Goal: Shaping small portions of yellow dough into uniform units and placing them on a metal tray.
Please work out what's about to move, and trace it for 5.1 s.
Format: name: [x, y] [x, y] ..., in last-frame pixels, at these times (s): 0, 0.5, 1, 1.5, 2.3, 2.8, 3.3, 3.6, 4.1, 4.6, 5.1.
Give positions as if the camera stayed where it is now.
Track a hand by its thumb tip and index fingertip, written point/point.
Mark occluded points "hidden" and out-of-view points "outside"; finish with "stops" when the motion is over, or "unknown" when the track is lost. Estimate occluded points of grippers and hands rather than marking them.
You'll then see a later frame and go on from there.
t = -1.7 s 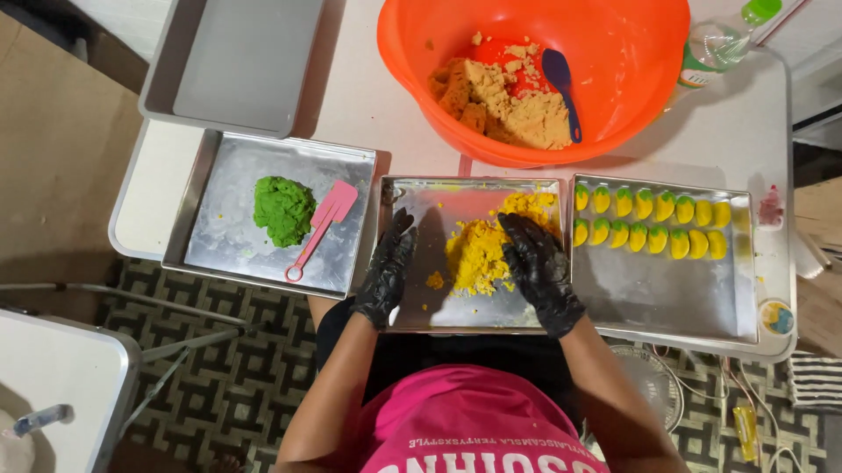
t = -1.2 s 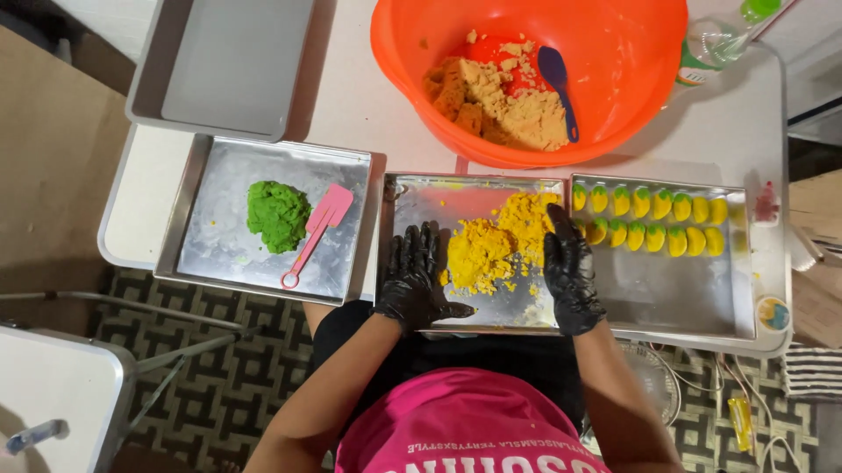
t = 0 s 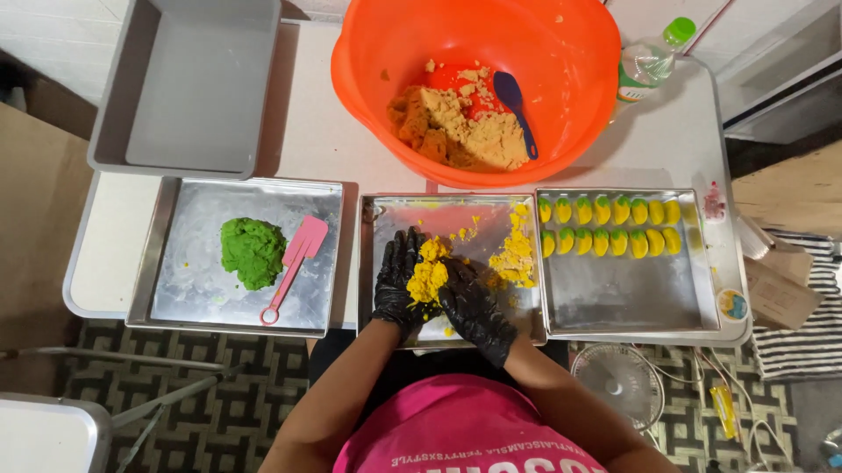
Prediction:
yellow dough: [432, 273] [452, 287] [450, 290] [449, 294] [453, 291] [451, 286] stops
left hand: [453, 306]/[431, 241] [468, 315]/[439, 242] [432, 321]/[403, 240] [428, 322]/[402, 243] [426, 314]/[403, 244] [443, 318]/[403, 243] [432, 327]/[407, 243] [431, 324]/[410, 240] stops
right hand: [446, 285]/[443, 270] [471, 254]/[467, 240] [471, 221]/[446, 210] [433, 266]/[416, 246] [457, 249]/[467, 216] [481, 234]/[486, 212] [481, 242]/[497, 203] [519, 234]/[511, 224] [498, 283]/[507, 264] [506, 295]/[503, 280] [484, 280]/[492, 257]

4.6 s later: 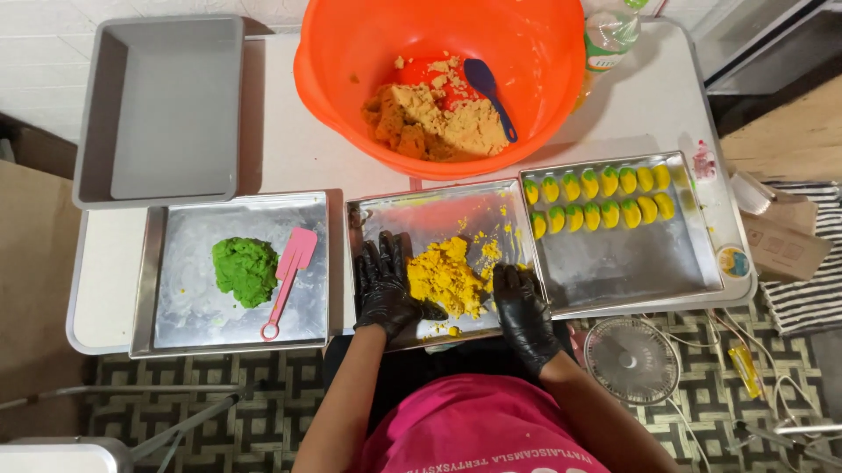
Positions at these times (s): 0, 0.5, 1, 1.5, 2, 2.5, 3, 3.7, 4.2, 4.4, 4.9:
left hand: [427, 309]/[399, 238] [430, 312]/[398, 239] [428, 312]/[399, 239] [429, 310]/[400, 239] [428, 311]/[401, 240] [428, 312]/[401, 241] [446, 292]/[406, 237] [448, 295]/[409, 238] [431, 275]/[412, 239] [432, 275]/[412, 240] [441, 276]/[418, 234]
right hand: [504, 280]/[500, 265] [482, 267]/[487, 244] [482, 244]/[499, 211] [511, 225]/[488, 206] [449, 284]/[439, 257] [449, 281]/[442, 262] [474, 300]/[503, 265] [472, 251]/[490, 216] [456, 291]/[442, 268] [451, 285]/[439, 270] [429, 282]/[425, 250]

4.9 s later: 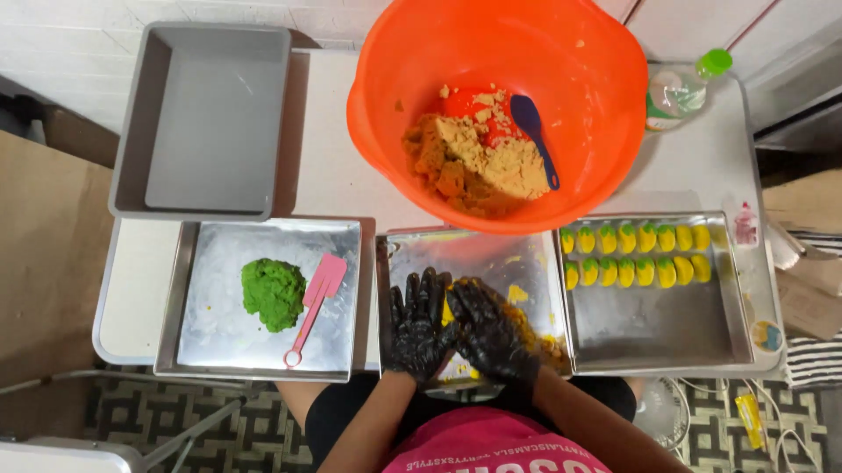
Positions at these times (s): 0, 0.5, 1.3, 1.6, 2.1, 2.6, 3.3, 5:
yellow dough: [474, 318] [475, 311] [482, 338] [490, 345] [479, 356] stops
left hand: [461, 324]/[442, 279] [465, 320]/[443, 268] [459, 330]/[444, 292] [455, 355]/[444, 295] [434, 395]/[448, 312] [451, 398]/[453, 319] [444, 406]/[446, 319] [442, 402]/[444, 318]
right hand: [450, 332]/[450, 300] [460, 351]/[463, 324] [449, 351]/[449, 317] [494, 338]/[486, 317] [561, 315]/[493, 285] [513, 345]/[506, 308] [536, 356]/[539, 364] [512, 323]/[518, 322]

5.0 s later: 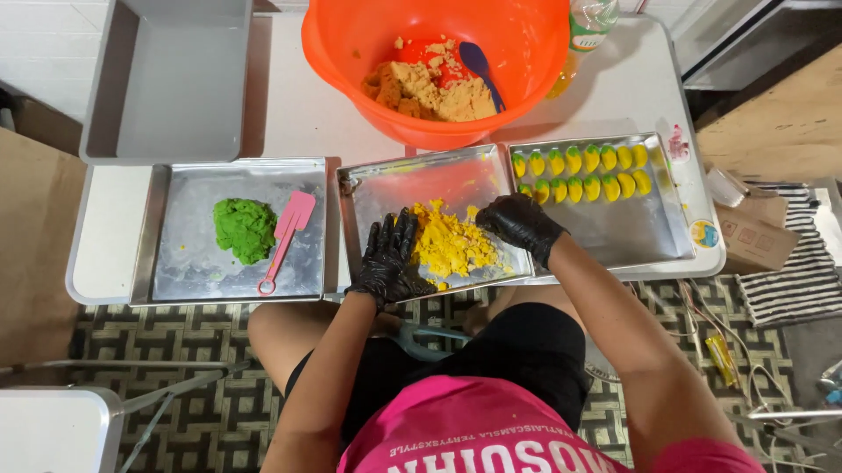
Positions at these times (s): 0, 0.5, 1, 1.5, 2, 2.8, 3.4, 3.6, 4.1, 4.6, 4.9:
yellow dough: [451, 242] [455, 243] [449, 243] [443, 227] [427, 224] [418, 236] [421, 230] [424, 224] [421, 218] [416, 235] [429, 230]
left hand: [421, 301]/[416, 220] [424, 304]/[420, 220] [411, 302]/[413, 218] [437, 232]/[417, 191] [428, 231]/[402, 195] [385, 212]/[393, 195] [360, 214]/[379, 196] [405, 237]/[391, 195] [398, 227]/[393, 186] [389, 213]/[398, 197] [411, 221]/[399, 195]
right hand: [483, 231]/[489, 230] [488, 225]/[512, 212] [494, 255]/[484, 232] [453, 233]/[450, 201] [423, 245]/[424, 229] [435, 249]/[423, 224] [393, 254]/[389, 224] [394, 245]/[401, 224] [400, 239]/[398, 219] [414, 234]/[405, 226] [446, 252]/[440, 205]

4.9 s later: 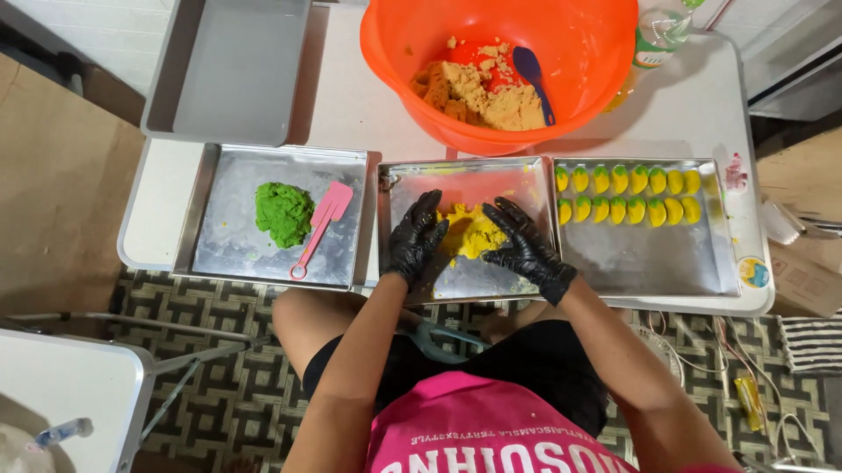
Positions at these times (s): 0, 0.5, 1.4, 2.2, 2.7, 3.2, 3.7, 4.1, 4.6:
yellow dough: [467, 233] [460, 231] [467, 226] [453, 227] [451, 226] [464, 229] [464, 234] [467, 229] [476, 223]
left hand: [448, 220]/[439, 193] [457, 212]/[452, 217] [439, 210]/[424, 186] [447, 219]/[437, 200] [448, 216]/[430, 190] [472, 218]/[466, 201] [461, 208]/[452, 207] [456, 218]/[451, 185] [471, 242]/[467, 197]
right hand: [479, 256]/[479, 208] [456, 227]/[462, 207] [505, 216]/[499, 199] [444, 230]/[443, 212] [450, 224]/[453, 208] [460, 229]/[482, 189] [464, 214]/[455, 211] [471, 224]/[468, 205] [500, 215]/[495, 206]

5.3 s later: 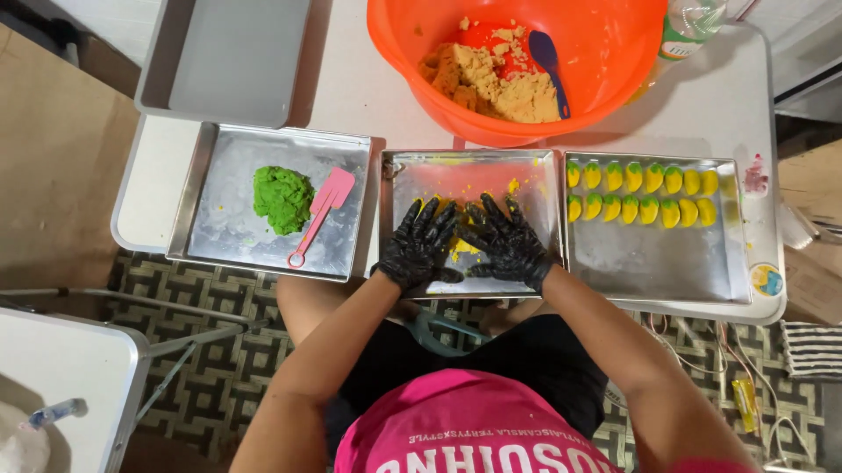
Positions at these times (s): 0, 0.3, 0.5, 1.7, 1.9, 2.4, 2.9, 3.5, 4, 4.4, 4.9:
yellow dough: [460, 227] [467, 220] [459, 217] [471, 223] [471, 227] [470, 226] [470, 226] [464, 226] [451, 226] [433, 211] [444, 216]
left hand: [461, 270]/[461, 210] [439, 232]/[429, 173] [400, 192]/[379, 156] [481, 249]/[432, 186] [468, 244]/[434, 187] [440, 210]/[421, 180] [419, 204]/[407, 174] [436, 201]/[433, 177] [432, 199]/[430, 179] [406, 205]/[412, 182] [411, 215]/[404, 190]
right hand: [465, 269]/[454, 226] [458, 283]/[445, 238] [427, 274]/[421, 226] [515, 189]/[499, 173] [482, 206]/[475, 181] [540, 222]/[541, 197] [537, 198]/[527, 179] [478, 201]/[478, 186] [461, 206]/[453, 190] [437, 228]/[430, 201] [444, 227]/[423, 192]

